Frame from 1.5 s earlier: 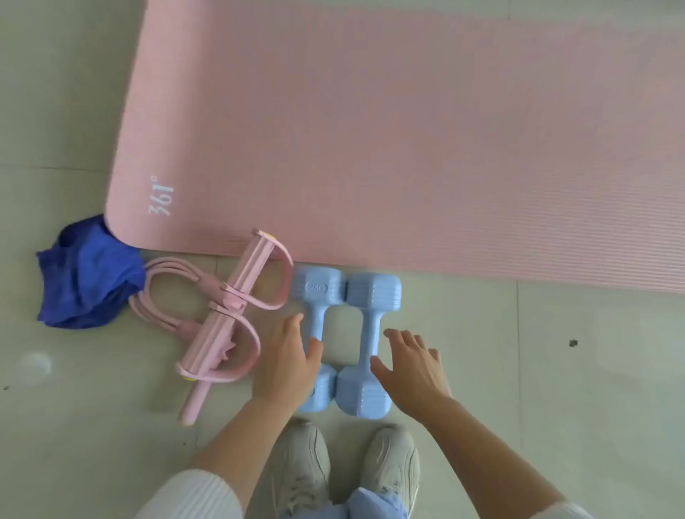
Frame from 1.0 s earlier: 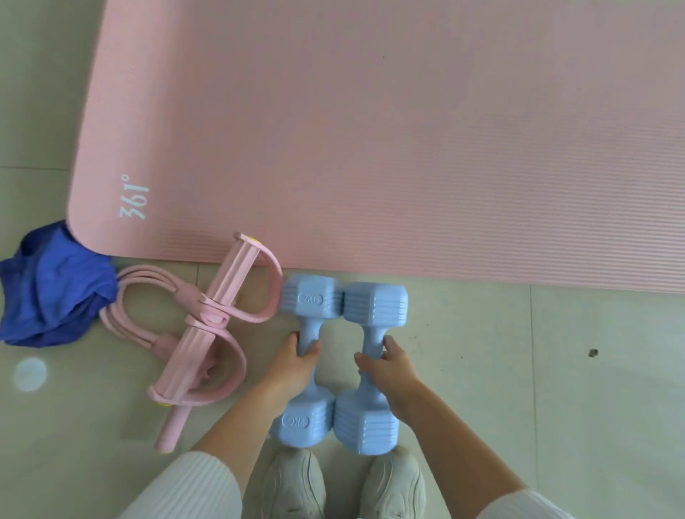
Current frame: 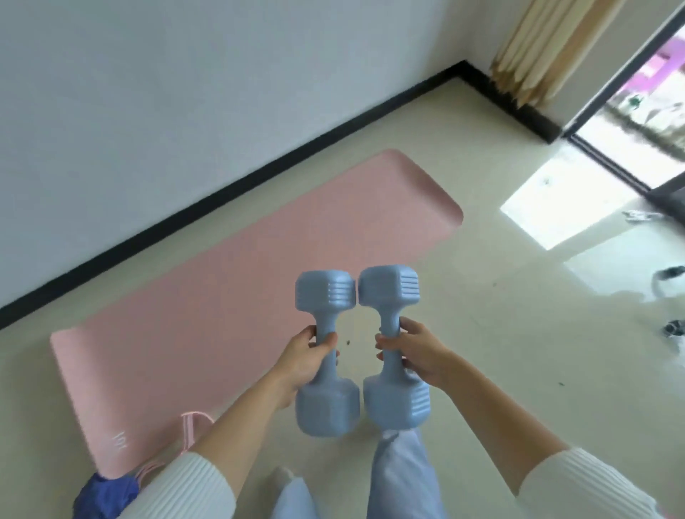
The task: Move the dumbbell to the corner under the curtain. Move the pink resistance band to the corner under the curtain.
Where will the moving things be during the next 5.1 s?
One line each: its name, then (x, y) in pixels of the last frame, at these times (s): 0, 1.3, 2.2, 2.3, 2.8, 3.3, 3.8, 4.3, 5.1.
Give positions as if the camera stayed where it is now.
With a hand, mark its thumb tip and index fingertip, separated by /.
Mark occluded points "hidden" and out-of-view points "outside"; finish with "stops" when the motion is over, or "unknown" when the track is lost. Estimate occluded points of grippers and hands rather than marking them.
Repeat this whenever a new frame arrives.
light blue dumbbell: (326, 351) (606, 32) (535, 109) (527, 119) (515, 127) stops
light blue dumbbell: (392, 347) (639, 56) (548, 126) (540, 135) (526, 140) stops
left hand: (335, 334)/(334, 338) (615, 26)/(609, 36) (538, 108)/(535, 113) (531, 118)/(528, 122) (520, 125)/(516, 130) (519, 124)/(517, 127) (520, 118)/(514, 117) (550, 54)/(544, 57) (582, 64)/(560, 68)
right hand: (378, 344)/(380, 332) (634, 49)/(631, 54) (545, 121)/(546, 124) (537, 130)/(538, 133) (524, 136)/(525, 137) (523, 133)/(522, 135) (529, 130)/(533, 133) (562, 66)/(559, 66) (592, 67)/(569, 62)

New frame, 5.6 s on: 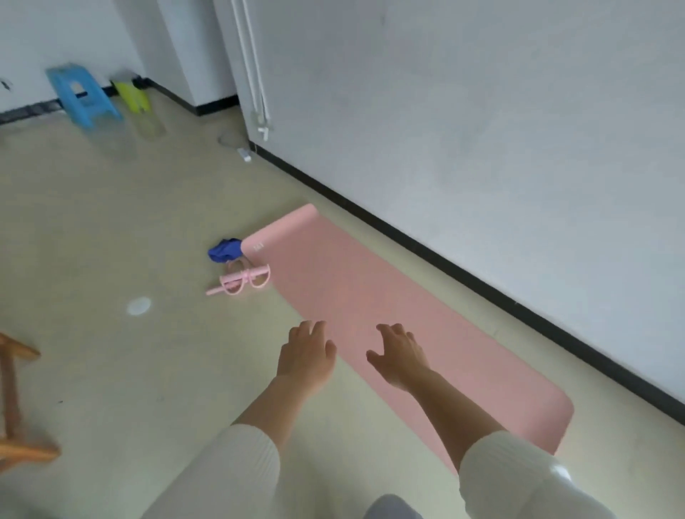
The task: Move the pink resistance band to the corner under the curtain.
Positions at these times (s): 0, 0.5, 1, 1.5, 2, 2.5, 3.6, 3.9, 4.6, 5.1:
pink pedal resistance band: (243, 277) (243, 277) (243, 277) (243, 277) (240, 279) (231, 258) (291, 156) (377, 222) outside outside
left hand: (328, 337)/(323, 320) (201, 240)/(198, 231) (171, 204)/(171, 201) (194, 242)/(195, 240) (217, 291)/(218, 287) (206, 275)/(206, 275) (258, 150)/(260, 154) (346, 194)/(335, 201) outside/(667, 394) outside
right hand: (369, 349)/(379, 326) (236, 240)/(245, 228) (204, 203)/(212, 199) (214, 236)/(221, 233) (235, 284)/(233, 277) (227, 256)/(224, 252) (276, 151)/(285, 137) (361, 219)/(375, 200) outside outside

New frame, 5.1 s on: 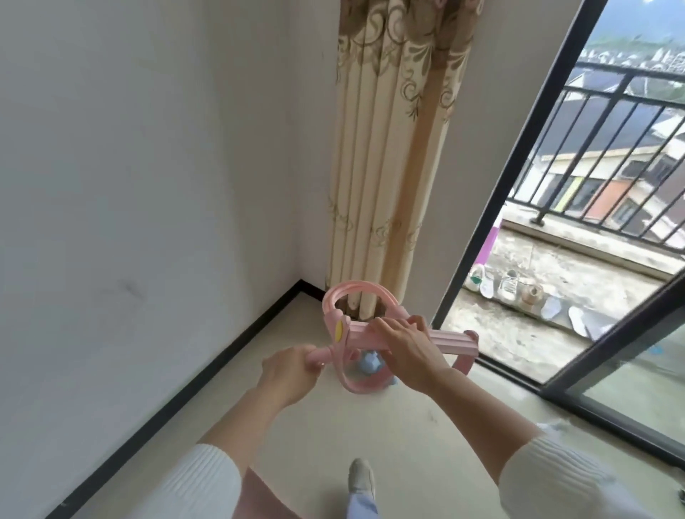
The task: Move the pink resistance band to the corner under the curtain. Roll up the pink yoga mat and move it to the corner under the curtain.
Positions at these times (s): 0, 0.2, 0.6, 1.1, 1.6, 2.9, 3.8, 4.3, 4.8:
pink pedal resistance band: (377, 337) (374, 294) (358, 265) (334, 303) (336, 330) stops
left hand: (316, 355)/(311, 373) (336, 300)/(325, 321) (323, 271)/(320, 274) (311, 296)/(309, 297) (316, 321)/(319, 319) (307, 293)/(311, 290) (273, 311)/(262, 302) outside outside
right hand: (382, 349)/(372, 335) (377, 302)/(372, 291) (360, 270)/(356, 262) (332, 303)/(331, 296) (331, 334)/(328, 324) (318, 306)/(319, 297) (298, 307)/(287, 296) (259, 492)/(238, 463) outside

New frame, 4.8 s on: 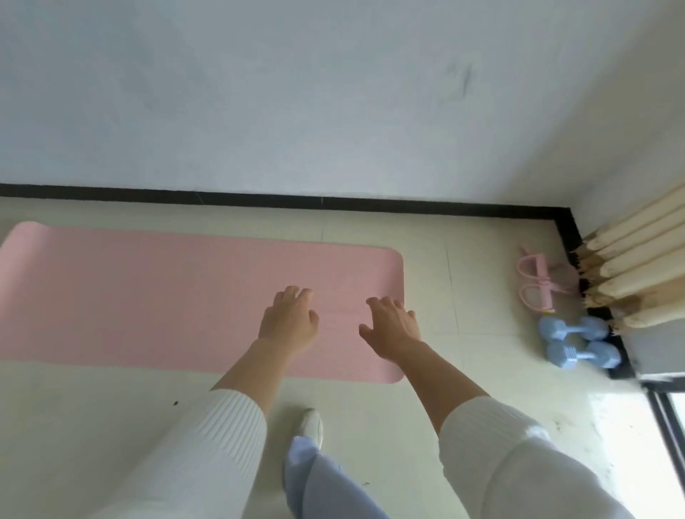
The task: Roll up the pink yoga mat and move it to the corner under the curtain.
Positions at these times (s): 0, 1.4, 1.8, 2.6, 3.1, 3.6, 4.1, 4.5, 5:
pink yoga mat: (198, 305) (198, 305) (198, 305) (311, 307) (319, 312) (322, 314) (308, 315) (302, 312) (301, 312)
left hand: (310, 308)/(310, 288) (327, 323)/(328, 307) (335, 330)/(339, 311) (345, 307)/(347, 298) (348, 299)/(351, 304) (336, 305)/(331, 298) (318, 309)/(316, 292) (304, 308)/(304, 288) (307, 309)/(304, 289)
right hand: (362, 322)/(370, 304) (365, 332)/(379, 325) (394, 328)/(409, 328) (348, 326)/(369, 312) (340, 329)/(346, 317) (333, 321)/(349, 316) (327, 317)/(333, 307) (317, 319)/(324, 312) (319, 316)/(320, 311)

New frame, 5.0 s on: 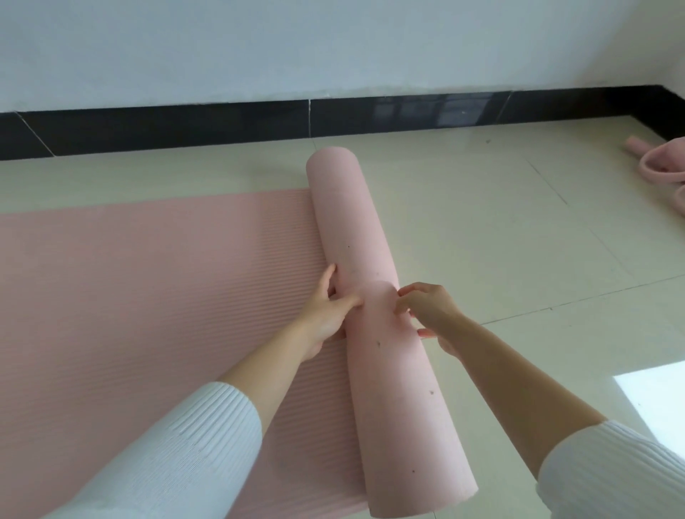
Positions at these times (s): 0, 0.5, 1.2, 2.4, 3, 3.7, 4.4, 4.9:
pink yoga mat: (348, 316) (342, 315) (252, 316) (79, 351) (81, 354) (328, 320) (355, 313) (277, 320)
left hand: (369, 299)/(336, 261) (332, 313)/(330, 268) (219, 327)/(231, 285) outside/(0, 355) outside (323, 312)/(319, 298) (327, 321)/(329, 285) (234, 335)/(250, 290)
right hand: (401, 311)/(393, 301) (371, 312)/(396, 285) (287, 267)/(287, 278) (82, 325)/(106, 290) (77, 335)/(82, 341) (369, 286)/(365, 292) (387, 266)/(386, 276) (297, 266)/(304, 280)

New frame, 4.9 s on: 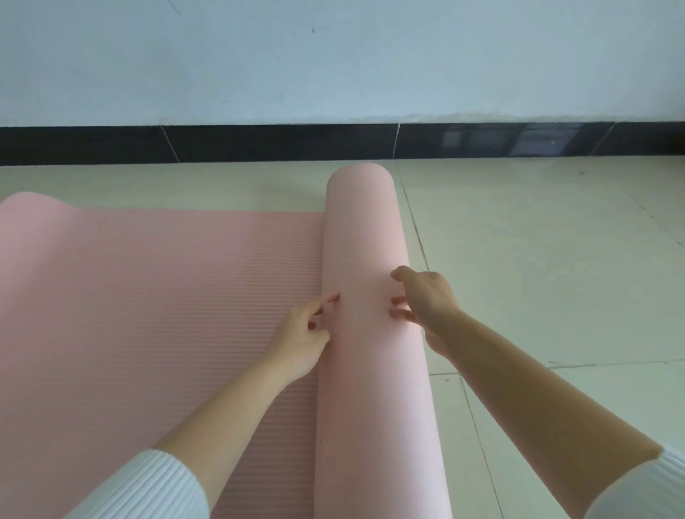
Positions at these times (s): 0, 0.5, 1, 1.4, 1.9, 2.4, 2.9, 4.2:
pink yoga mat: (359, 326) (277, 319) (190, 324) (119, 331) (25, 341) outside outside (251, 282)
left hand: (324, 332)/(341, 293) (249, 327)/(261, 286) (161, 321)/(165, 291) (109, 322)/(109, 303) (22, 309)/(50, 311) outside outside (181, 281)/(192, 261)
right hand: (393, 274)/(395, 289) (298, 250)/(305, 246) (180, 270)/(176, 287) (126, 240)/(142, 237) (45, 270)/(41, 282) outside outside (302, 228)/(311, 261)

